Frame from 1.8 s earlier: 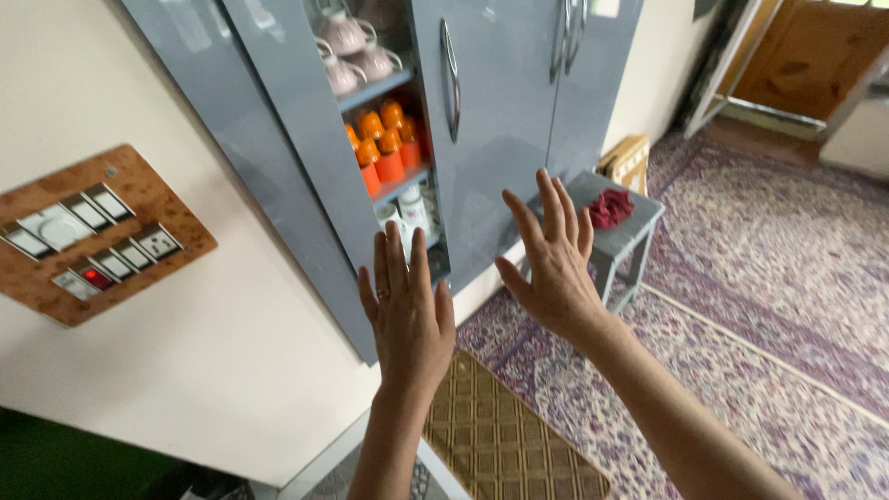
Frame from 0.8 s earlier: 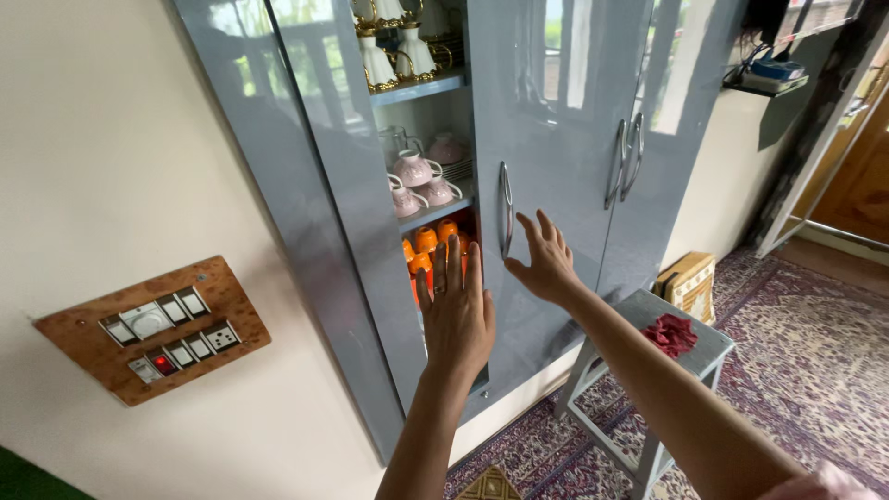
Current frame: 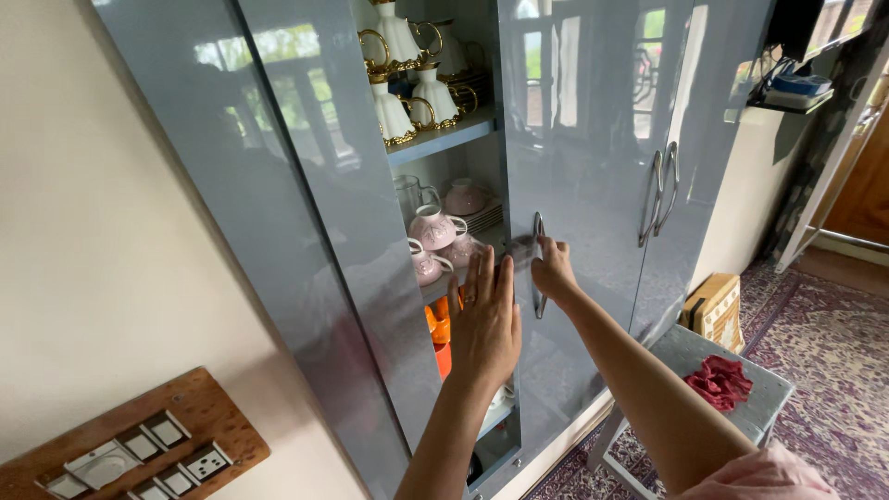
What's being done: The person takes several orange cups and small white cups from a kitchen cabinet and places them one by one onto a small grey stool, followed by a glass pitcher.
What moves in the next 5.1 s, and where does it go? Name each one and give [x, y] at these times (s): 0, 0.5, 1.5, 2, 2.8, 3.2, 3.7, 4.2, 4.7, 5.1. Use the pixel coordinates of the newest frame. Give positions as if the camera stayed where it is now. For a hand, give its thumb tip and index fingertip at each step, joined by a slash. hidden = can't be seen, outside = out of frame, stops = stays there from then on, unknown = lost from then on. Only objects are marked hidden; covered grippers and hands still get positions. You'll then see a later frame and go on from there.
grey cabinet door with glass panel: [456, 257] [419, 269] [490, 258] [495, 296] [298, 480] [355, 246] stops
crumpled red cloth: [720, 382] [720, 382] [720, 382] [720, 382] [720, 382] [720, 382] [686, 350] [678, 361] [680, 365] [688, 358]
left hand: [516, 303]/[503, 258] [531, 286]/[514, 251] [614, 203]/[620, 136] [614, 295]/[598, 226] [630, 312]/[609, 276] [624, 249]/[595, 230] [640, 296]/[621, 292] [612, 302]/[593, 305] [599, 322]/[578, 332] [586, 330]/[569, 339]
right hand: [540, 261]/[542, 237] [512, 243]/[511, 247] [592, 374]/[580, 353] [594, 420]/[590, 383] outside/[505, 490] [594, 382]/[565, 351] [670, 383]/[648, 367] [678, 400]/[662, 382] [701, 402]/[691, 394] [691, 389]/[679, 378]

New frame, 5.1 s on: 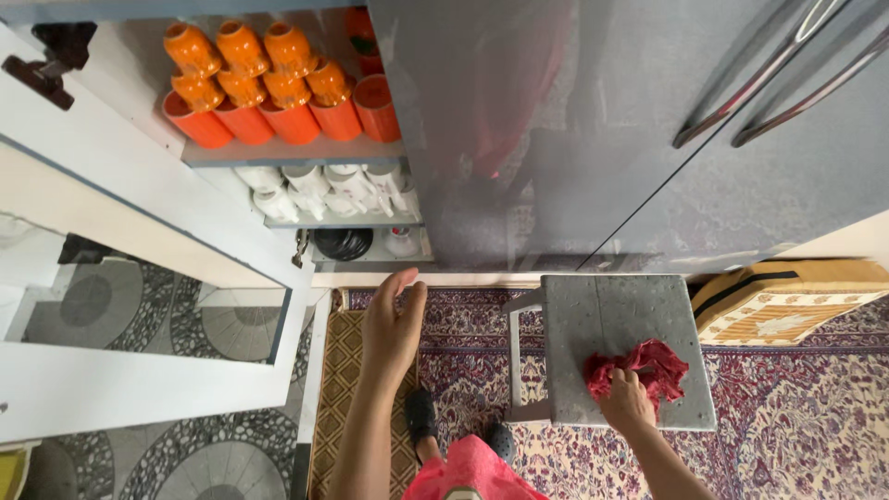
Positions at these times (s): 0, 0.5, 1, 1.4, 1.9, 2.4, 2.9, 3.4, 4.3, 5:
small orange cup: [288, 47] [288, 47] [288, 47] [288, 47] [288, 47] [288, 47] [286, 82] [295, 147] [224, 190] [389, 243]
small orange cup: [242, 49] [242, 49] [242, 49] [242, 49] [242, 49] [242, 49] [242, 49] [242, 49] [248, 81] [377, 198]
left hand: [420, 283]/[412, 270] [391, 302]/[392, 292] [378, 278]/[379, 265] [261, 179]/[275, 164] outside [219, 152]/[235, 145] [234, 155]/[254, 149] [276, 152]/[298, 148] [183, 180]/[208, 176] [368, 224]/[383, 226]
right hand: [605, 395]/[613, 375] [585, 394]/[597, 363] [531, 323]/[533, 311] [297, 181]/[289, 128] outside [251, 98]/[260, 28] [268, 91]/[289, 48] [260, 168]/[262, 102] [230, 89]/[249, 41] [380, 194]/[395, 162]

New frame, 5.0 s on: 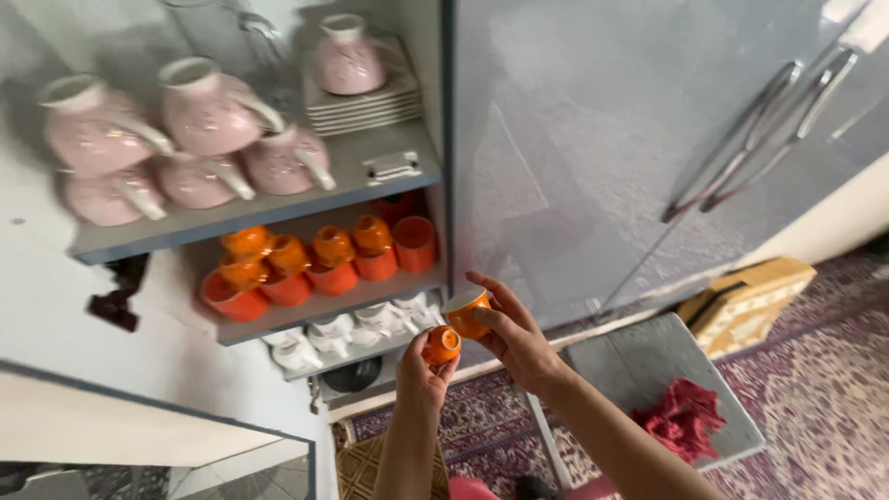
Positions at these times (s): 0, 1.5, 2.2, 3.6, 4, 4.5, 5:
small orange cup: [442, 344] [554, 377] [593, 355] [599, 338] stops
small orange cup: [468, 312] [587, 341] [598, 340] stops
left hand: [421, 332]/[431, 330] [541, 364]/[541, 367] [590, 361]/[587, 353] [549, 343]/[553, 342] [495, 331]/[494, 330] [280, 352]/[282, 335] [239, 341]/[252, 322]
right hand: [482, 310]/[472, 278] [586, 356]/[587, 351] [602, 339]/[577, 346] [596, 354]/[600, 322] [541, 354]/[542, 327] [303, 290]/[294, 244] [236, 255]/[241, 199]

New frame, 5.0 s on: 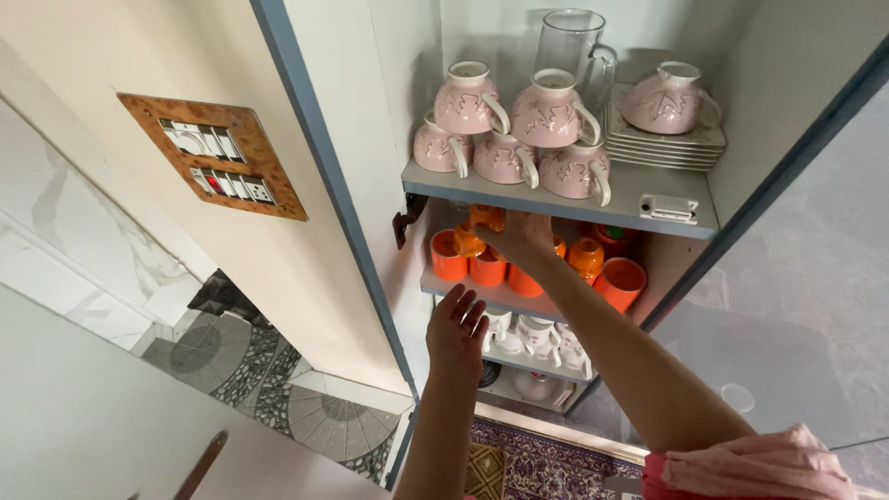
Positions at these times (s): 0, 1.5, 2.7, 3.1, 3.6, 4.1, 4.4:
small orange cup: [486, 218] [779, 486] hidden [770, 485] stops
small orange cup: [585, 256] [585, 256] [585, 256] [585, 256] [588, 254] [596, 282] [654, 382]
left hand: [451, 297]/[460, 288] [716, 413]/[712, 421] [694, 410]/[702, 418] [583, 364]/[579, 362] [538, 325]/[541, 323] [550, 328]/[574, 325] [604, 350]/[629, 356]
right hand: [477, 233]/[499, 194] outside/[778, 459] [753, 482]/[760, 444] [637, 387]/[640, 384] [577, 268]/[592, 210] [594, 310]/[614, 258] [641, 407]/[658, 346]

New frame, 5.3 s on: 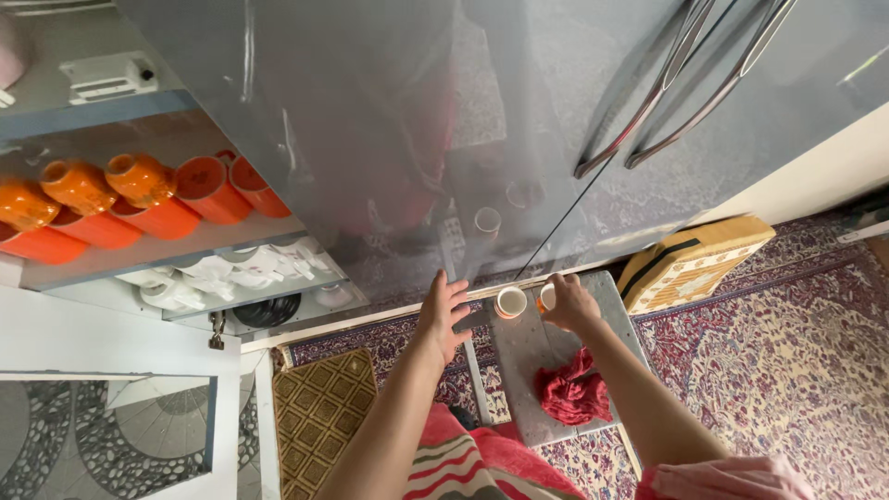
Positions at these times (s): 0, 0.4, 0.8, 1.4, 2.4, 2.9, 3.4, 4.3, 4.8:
small orange cup: [550, 297] [534, 306] [532, 306] [532, 305] [543, 301] stops
small orange cup: [140, 179] [140, 179] [140, 179] [140, 179] [140, 179] [135, 186] [301, 299] [556, 292] [541, 298]
left hand: [441, 274]/[466, 284] [432, 280]/[458, 287] [428, 276]/[460, 283] [425, 277]/[458, 284] [215, 305]/[253, 288] [151, 302]/[193, 281] [287, 287]/[313, 268] [460, 266]/[486, 272] [435, 270]/[463, 272]
right hand: [545, 317]/[548, 279] [535, 321]/[532, 288] [529, 320]/[530, 288] [527, 320]/[531, 288] [221, 288]/[204, 281] [115, 217]/[86, 150] [282, 345]/[260, 274] [553, 307]/[550, 275] [543, 313]/[538, 275]

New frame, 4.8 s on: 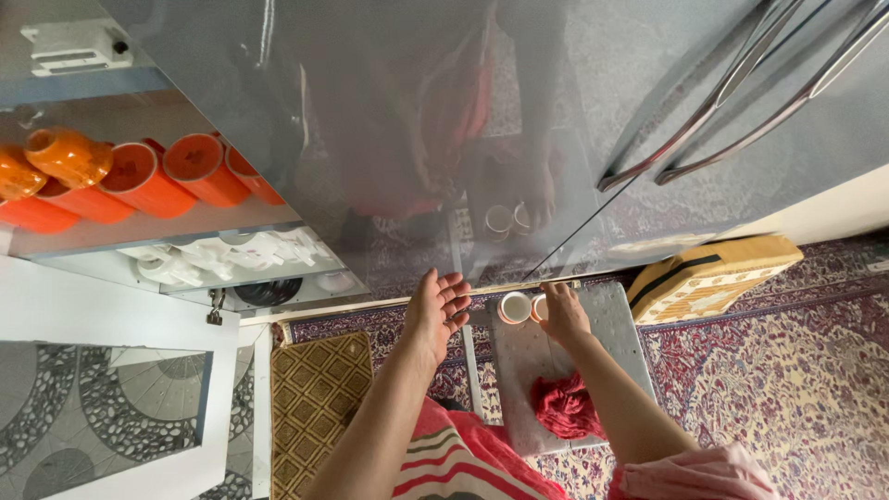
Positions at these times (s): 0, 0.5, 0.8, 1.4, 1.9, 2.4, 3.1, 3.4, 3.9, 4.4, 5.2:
small orange cup: [68, 157] [68, 157] [68, 157] [68, 157] [73, 167] [156, 280] [572, 287] [560, 298] stops
left hand: [432, 275]/[460, 280] [427, 275]/[457, 279] [424, 274]/[452, 277] [235, 280]/[276, 261] [141, 292]/[181, 271] [263, 273]/[292, 268] [473, 281]/[493, 285] [461, 277]/[479, 279] [443, 281]/[464, 283] [442, 285]/[463, 285] [393, 282]/[415, 280]
right hand: [543, 324]/[542, 285] [540, 324]/[539, 286] [546, 307]/[544, 278] [192, 284]/[186, 279] [55, 204]/[20, 117] [132, 324]/[115, 240] [558, 302]/[570, 262] [555, 315]/[558, 280] [554, 318]/[556, 284] [551, 322]/[555, 282] [556, 300]/[561, 267]

